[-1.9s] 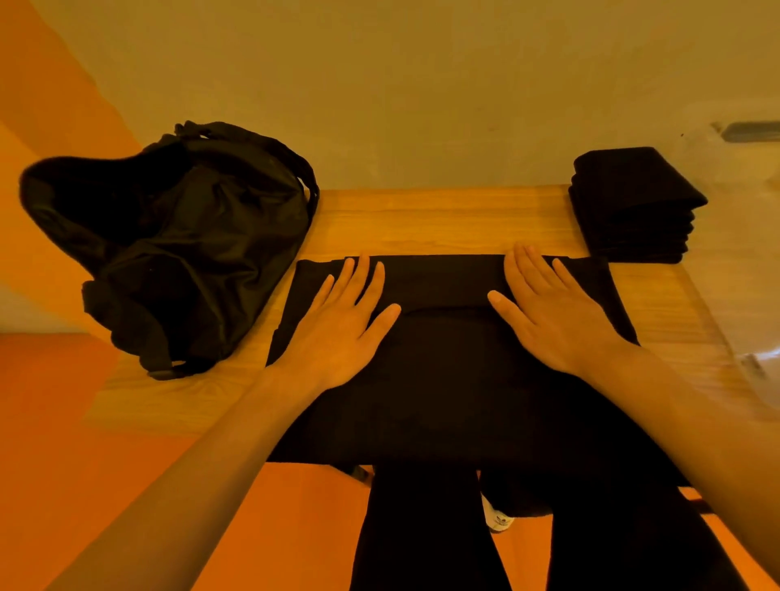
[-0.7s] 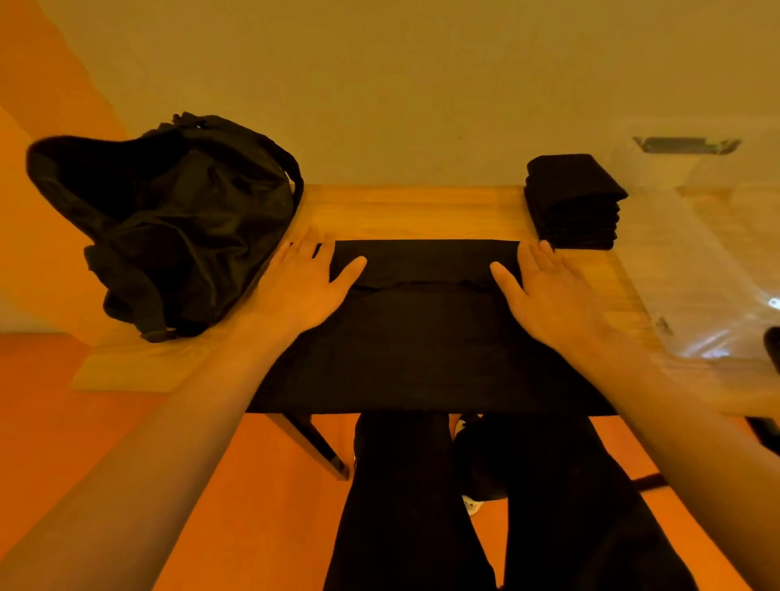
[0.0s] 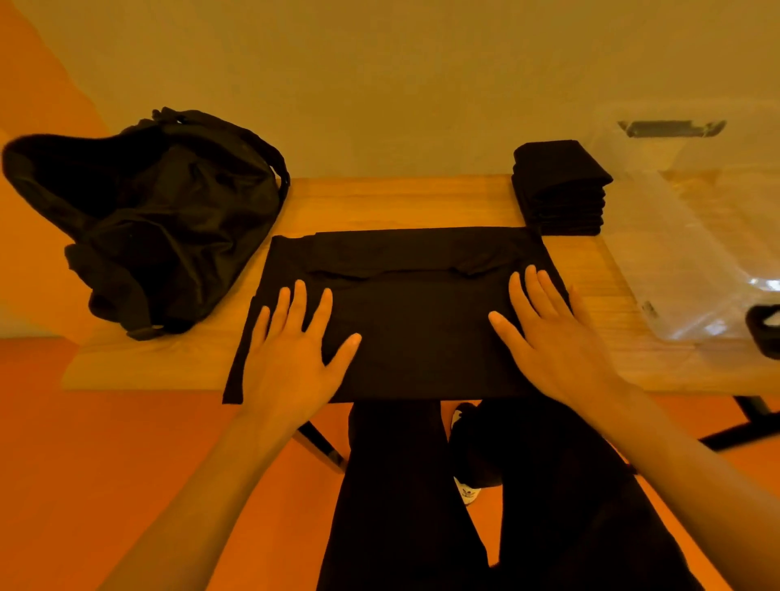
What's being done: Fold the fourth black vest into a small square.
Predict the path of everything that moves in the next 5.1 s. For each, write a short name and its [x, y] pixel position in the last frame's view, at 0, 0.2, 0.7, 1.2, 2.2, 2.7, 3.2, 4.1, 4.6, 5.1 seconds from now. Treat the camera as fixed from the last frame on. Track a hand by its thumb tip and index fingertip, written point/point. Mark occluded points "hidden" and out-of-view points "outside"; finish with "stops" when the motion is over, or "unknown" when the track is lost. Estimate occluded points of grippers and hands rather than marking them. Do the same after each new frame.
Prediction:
black vest: [409, 313] [409, 313] [410, 316] [417, 327] [417, 301] [419, 306] [421, 305] [412, 303] [420, 302] [408, 304]
left hand: [355, 332]/[326, 287] [350, 347]/[323, 291] [243, 406]/[255, 369] [245, 418]/[248, 400] [267, 242]/[266, 245] [287, 265]/[267, 256] [350, 293]/[313, 256] [393, 296]/[358, 258] [427, 283]/[397, 242] [565, 298]/[571, 259]
right hand: [496, 310]/[516, 272] [502, 333]/[510, 279] [570, 402]/[568, 364] [619, 392]/[596, 368] [560, 238]/[564, 237] [546, 247]/[564, 243] [493, 276]/[509, 242] [430, 289]/[435, 251] [548, 293]/[565, 255] [549, 328]/[574, 299]

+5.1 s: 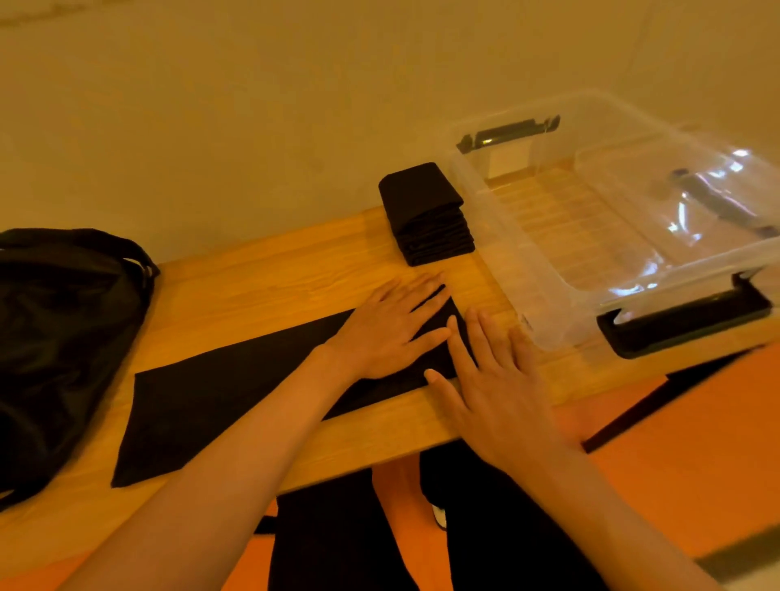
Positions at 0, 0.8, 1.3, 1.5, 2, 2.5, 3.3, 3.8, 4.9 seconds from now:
black vest: [299, 375] [307, 376] [311, 374] [303, 375] [300, 377] [323, 360] [327, 349] [331, 334] [318, 341]
left hand: [445, 330]/[449, 285] [264, 374]/[239, 329] [231, 453]/[176, 417] [220, 471]/[168, 429] [232, 384]/[190, 364] [255, 333]/[229, 299] [309, 286]/[270, 252] [341, 275]/[332, 228] [334, 503]/[337, 409]
right hand: [434, 369]/[459, 326] [410, 331]/[417, 281] [155, 399]/[138, 369] [145, 405]/[128, 371] [384, 357]/[364, 310] [381, 390]/[402, 333] [336, 420]/[333, 345] [280, 418]/[325, 355] [390, 471]/[365, 403]

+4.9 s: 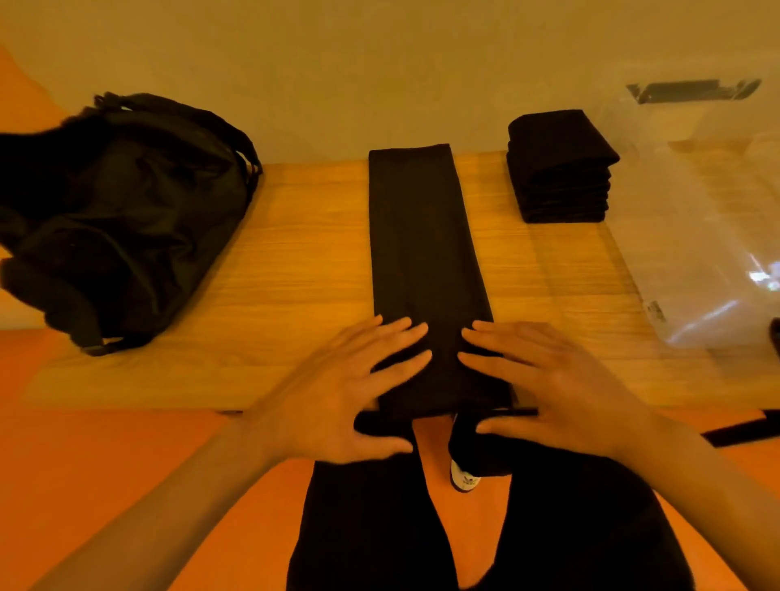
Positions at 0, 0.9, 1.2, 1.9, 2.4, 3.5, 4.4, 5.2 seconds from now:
black vest: [429, 274] [430, 291] [431, 304] [429, 263] [430, 257] [428, 252] [426, 253] [430, 265]
left hand: [414, 435]/[432, 347] [384, 413]/[404, 391] [384, 427]/[398, 400] [382, 280]/[387, 285] [383, 264]/[383, 283] [386, 255]/[378, 269] [434, 308]/[405, 252] [392, 176]/[362, 173]
right hand: [477, 422]/[458, 350] [498, 421]/[479, 388] [505, 434]/[484, 400] [474, 269]/[475, 287] [471, 255]/[470, 275] [472, 250]/[478, 273] [445, 289]/[447, 245] [446, 166]/[456, 163]

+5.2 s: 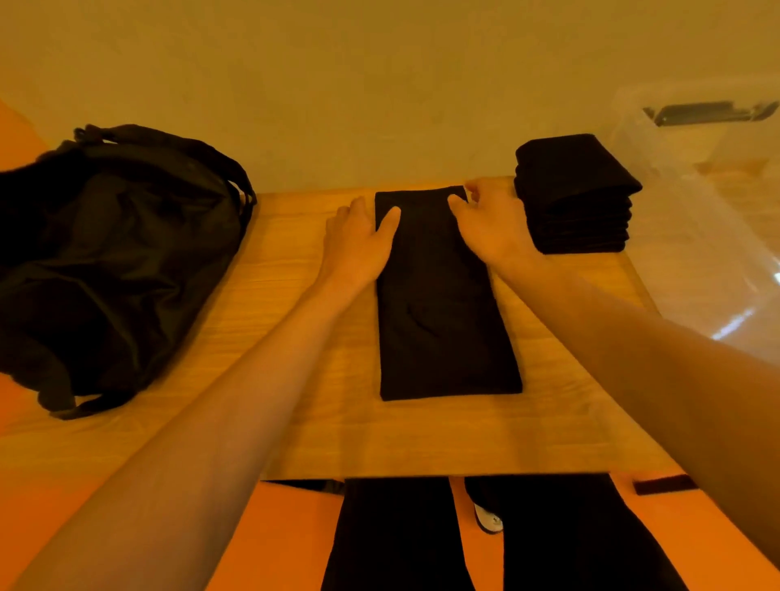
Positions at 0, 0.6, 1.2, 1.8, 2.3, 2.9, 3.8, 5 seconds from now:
black vest: [436, 295] [443, 314] [443, 315] [440, 307] [440, 309] [441, 318] [441, 316] [443, 325]
left hand: [395, 206]/[363, 201] [393, 194]/[377, 195] [390, 190]/[373, 168] [387, 187]/[381, 176] [394, 264]/[395, 248] [378, 301]/[403, 279] [435, 321]/[447, 277] [453, 256]/[455, 231]
right hand: [453, 195]/[462, 190] [445, 185]/[471, 193] [447, 181]/[460, 174] [449, 176]/[453, 172] [473, 265]/[466, 254] [500, 290]/[479, 283] [510, 295]/[480, 285] [486, 250]/[472, 244]

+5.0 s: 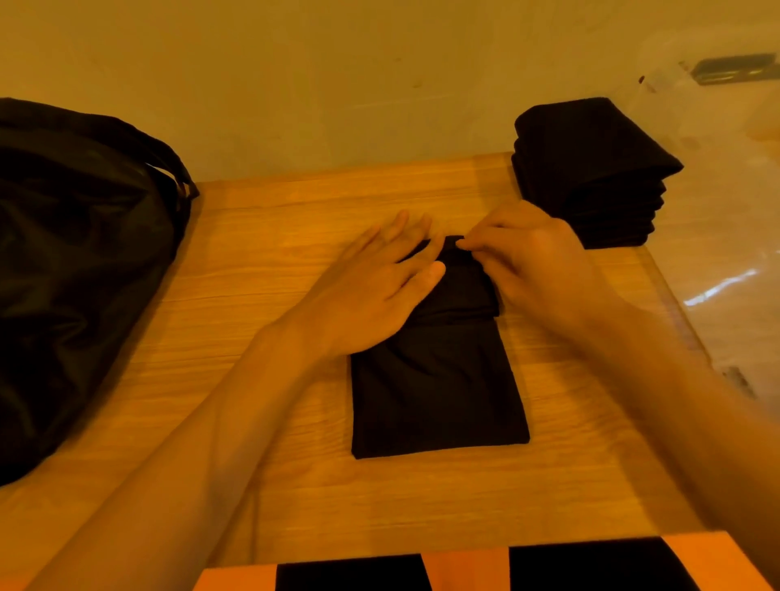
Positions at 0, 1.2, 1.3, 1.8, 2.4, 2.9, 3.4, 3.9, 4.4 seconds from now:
black vest: [431, 345] [429, 341] [430, 343] [429, 345] [431, 345] [431, 351] [429, 357] [429, 354] [436, 447]
left hand: [442, 264]/[443, 228] [365, 286]/[353, 305] [361, 274]/[355, 310] [348, 245]/[336, 272] [404, 273]/[368, 217] [415, 357]/[366, 272] [385, 460]/[384, 417] [360, 448]/[358, 424] [365, 529]/[365, 519]
right hand: [481, 251]/[464, 243] [473, 287]/[485, 311] [473, 286]/[486, 310] [484, 241]/[504, 257] [447, 273]/[460, 209] [458, 338]/[458, 260] [519, 452]/[499, 410] [520, 448]/[504, 418] [554, 496]/[533, 464]

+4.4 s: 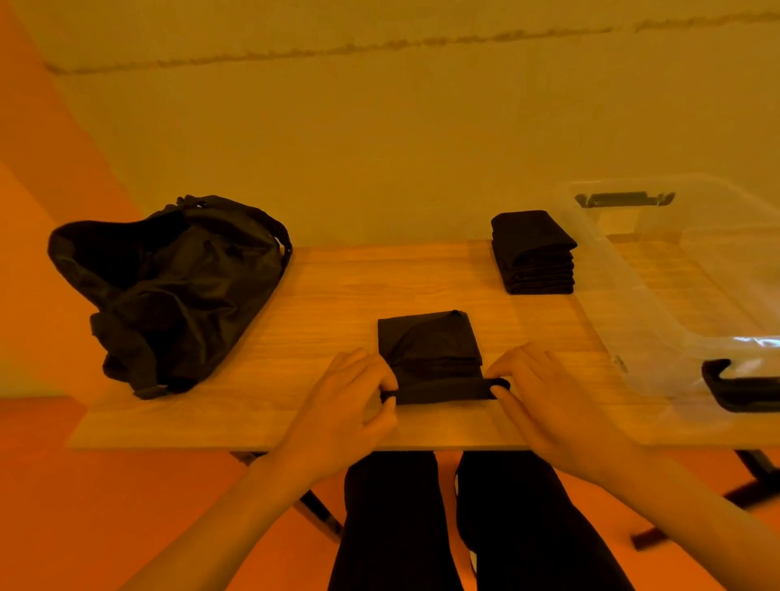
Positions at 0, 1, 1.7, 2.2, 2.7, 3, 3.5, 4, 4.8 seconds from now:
black vest: [431, 359] [428, 347] [428, 341] [430, 350] [424, 345] [424, 346] [426, 346] stops
left hand: [393, 397]/[393, 396] [382, 308]/[385, 313] [402, 298]/[403, 297] [406, 331]/[399, 302] [392, 382]/[375, 355] [387, 378]/[378, 356] [427, 329]/[421, 298] [410, 323]/[397, 285] [467, 345]/[457, 302]
right hand: [492, 387]/[484, 380] [457, 301]/[449, 298] [454, 301]/[448, 292] [446, 332]/[450, 298] [439, 322]/[437, 287] [440, 338]/[441, 304] [427, 333]/[427, 302] [499, 325]/[497, 315] [472, 362]/[476, 366]

